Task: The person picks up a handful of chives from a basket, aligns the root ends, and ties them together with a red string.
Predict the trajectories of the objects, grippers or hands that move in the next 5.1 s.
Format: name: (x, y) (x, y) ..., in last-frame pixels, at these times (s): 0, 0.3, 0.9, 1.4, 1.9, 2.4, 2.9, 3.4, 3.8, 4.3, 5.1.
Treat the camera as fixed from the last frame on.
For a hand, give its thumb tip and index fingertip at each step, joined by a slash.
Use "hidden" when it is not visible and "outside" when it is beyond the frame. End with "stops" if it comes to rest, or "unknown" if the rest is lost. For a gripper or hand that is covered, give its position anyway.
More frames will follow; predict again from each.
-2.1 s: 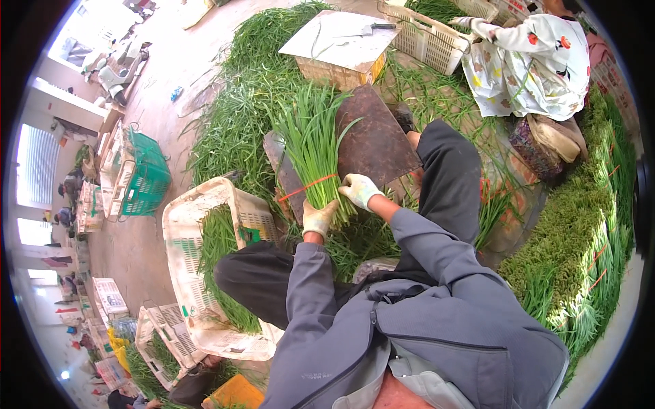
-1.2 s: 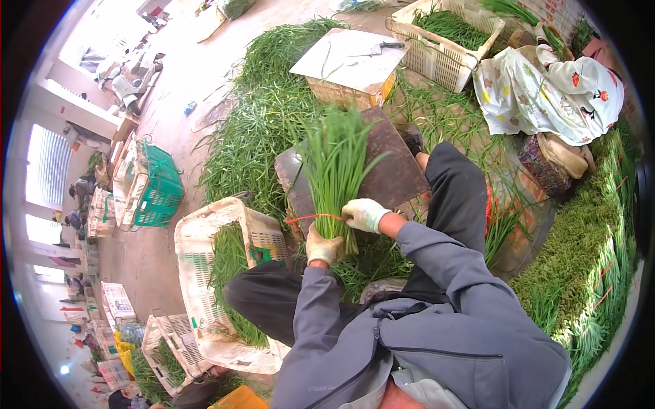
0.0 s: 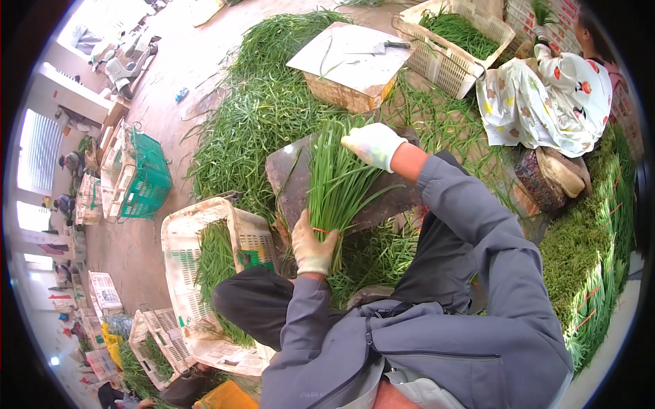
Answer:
thick chive bundle tied with red string: (336, 189) (337, 180) (337, 187) (337, 193) (334, 191) (334, 188) (331, 187) (328, 190) (327, 194) (313, 114) (371, 209)
left hand: (334, 232)/(304, 211) (345, 199)/(325, 175) (337, 229)/(284, 214) (347, 242)/(308, 217) (340, 233)/(297, 210) (333, 235)/(293, 211) (331, 236)/(293, 213) (330, 236)/(293, 213) (338, 232)/(337, 214) (342, 201)/(320, 168) (335, 218)/(319, 195)
right hand: (355, 148)/(353, 145) (372, 133)/(370, 130) (364, 122)/(354, 118) (298, 158)/(301, 155) (333, 192)/(339, 184) (336, 212)/(340, 216) (336, 223)/(335, 212) (361, 240)/(366, 229) (337, 221)/(332, 219) (336, 185)/(327, 165) (330, 216)/(329, 198)

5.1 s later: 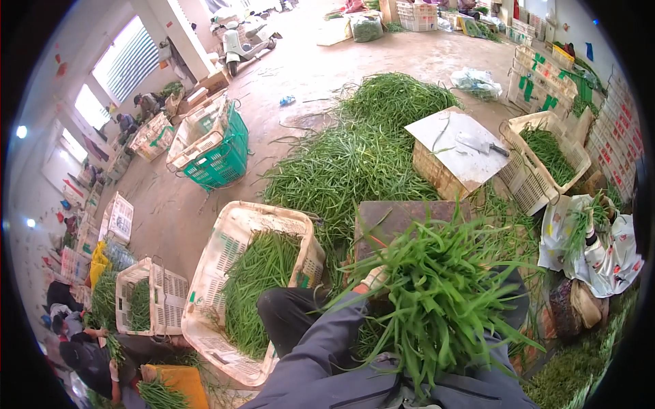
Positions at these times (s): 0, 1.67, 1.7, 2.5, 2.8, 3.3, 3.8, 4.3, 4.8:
thick chive bundle tied with red string: (438, 286) (415, 232) (416, 233) (409, 233) (407, 231) (411, 234) (439, 243) (433, 250) (432, 254)
left hand: (407, 282)/(400, 255) (399, 286)/(378, 247) (399, 287)/(380, 247) (395, 278)/(372, 244) (395, 274)/(372, 247) (401, 276)/(375, 246) (401, 279)/(402, 250) (395, 293)/(398, 268) (380, 280)/(368, 261)
right hand: (402, 277)/(406, 261) (431, 256)/(429, 257) (441, 254)/(439, 255) (392, 330)/(391, 326) (385, 297)/(392, 295) (379, 336)/(380, 332) (419, 264)/(412, 263) (403, 271)/(407, 261) (418, 261)/(415, 263)

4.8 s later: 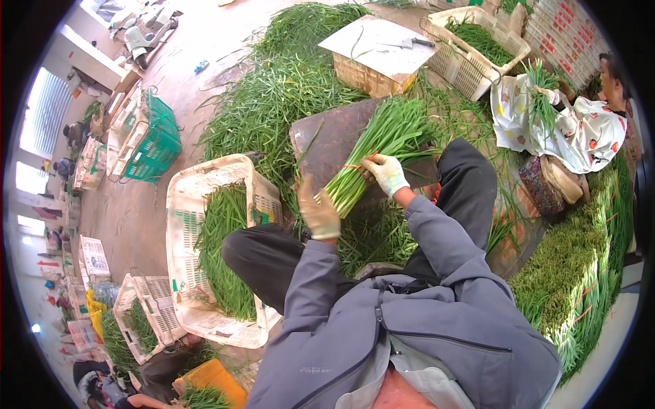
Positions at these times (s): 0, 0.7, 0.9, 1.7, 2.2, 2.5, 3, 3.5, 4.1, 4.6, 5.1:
thick chive bundle tied with red string: (375, 149) (386, 144) (371, 134) (611, 309) hidden hidden hidden hidden hidden hidden hidden
small bunch of chives: hidden (495, 242) (495, 242) (495, 242) (495, 242) (482, 243) (498, 251) (526, 239) (336, 194) (303, 191) (302, 204)
left hand: (329, 189)/(310, 175) (366, 182)/(354, 173) (339, 178)/(334, 170) (458, 152)/(451, 107) (373, 143)/(361, 121) (342, 170)/(333, 151) (347, 180)/(339, 162) (368, 187)/(368, 168) (334, 184)/(341, 184) (308, 190)/(316, 166) (283, 191)/(286, 168)
right hand: (363, 160)/(360, 164) (369, 187)/(368, 187) (361, 182)/(362, 177) (601, 310)/(618, 313) (494, 256)/(497, 263) (452, 258)/(464, 274) (472, 276)/(469, 278) (503, 256)/(505, 252) (377, 241)/(377, 230) (342, 223)/(343, 212) (406, 207)/(407, 202)

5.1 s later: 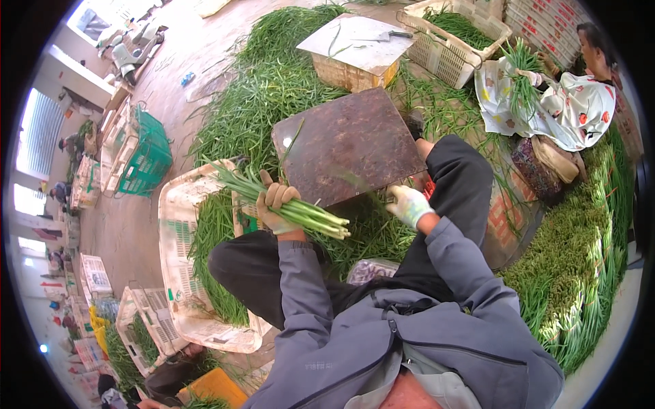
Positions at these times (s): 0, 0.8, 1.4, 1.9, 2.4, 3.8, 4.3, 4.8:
small bunch of chives: (281, 204) (275, 200) (257, 208) (256, 209) (266, 210) (338, 144) stops
piece of red string: hidden hidden hidden hidden (493, 144) (364, 173) stops
left hand: (261, 193)/(262, 170) (271, 193)/(274, 174) (247, 191)/(251, 188) (247, 192)/(253, 184) (257, 192)/(257, 181) (197, 293)/(193, 292) (240, 249)/(236, 238) (212, 229)/(208, 227)
right hand: (390, 199)/(390, 194) (324, 226)/(329, 221) (485, 202)/(487, 196) (464, 216)/(466, 218) (483, 156)/(482, 155) (364, 185)/(373, 154) (366, 164)/(358, 143) (370, 171)/(362, 153)

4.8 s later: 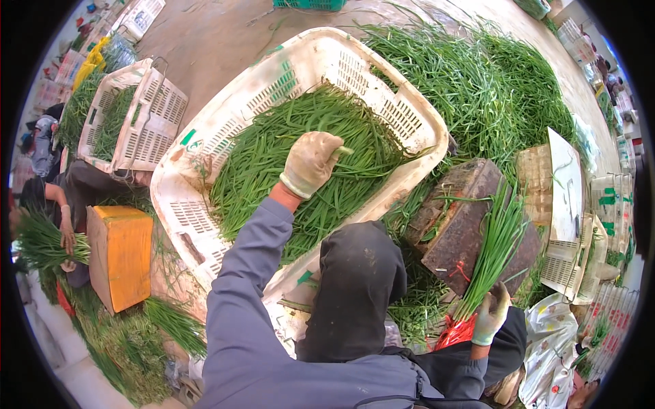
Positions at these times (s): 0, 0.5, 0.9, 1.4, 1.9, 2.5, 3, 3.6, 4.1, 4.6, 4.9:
large handful of loose chives: hidden hidden (346, 151) (340, 135) (374, 153) (472, 252) (420, 212) (404, 179) (441, 205) (437, 204) (451, 217)
left hand: (339, 150)/(341, 145) (367, 161)/(361, 159) (368, 155)/(341, 123) (342, 137)/(326, 116) (356, 197)/(348, 148) (462, 258)/(496, 237) (427, 188)/(443, 176) (417, 147)/(426, 149) (451, 189)/(461, 174) (446, 182)/(455, 178) (467, 209)/(477, 185)
right hand: (486, 297)/(500, 284) (483, 306)/(493, 295) (473, 303)/(482, 291) (425, 211)/(442, 171) (423, 130)/(424, 120) (504, 255)/(507, 242) (451, 348)/(526, 308) (405, 326)/(403, 315) (442, 314)/(463, 277) (435, 305)/(425, 296) (465, 309)/(467, 295)

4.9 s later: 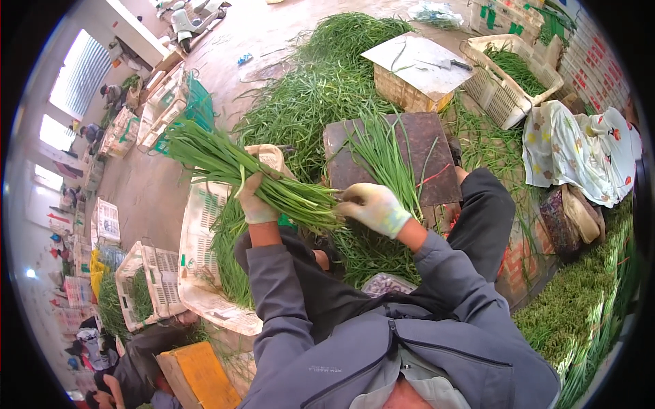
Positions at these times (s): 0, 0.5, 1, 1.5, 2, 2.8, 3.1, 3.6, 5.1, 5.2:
large handful of loose chives: (258, 182) (246, 188) (255, 182) (260, 185) (266, 178) (271, 180) (271, 181) (261, 190) (263, 184) (263, 183)
left hand: (255, 173)/(257, 160) (237, 180)/(233, 158) (261, 177)/(258, 155) (254, 175)/(254, 158) (271, 174)/(271, 152) (277, 189)/(282, 163) (275, 188)/(278, 162) (245, 181)/(248, 160) (252, 179)/(257, 159) (251, 182)/(255, 163)
right hand: (342, 209)/(346, 202) (388, 237)/(389, 226) (365, 228)/(366, 223) (364, 226)/(362, 207) (343, 227)/(344, 220) (327, 207)/(323, 211) (339, 198)/(332, 197) (381, 223)/(379, 212) (341, 219)/(340, 209) (350, 218)/(350, 207)

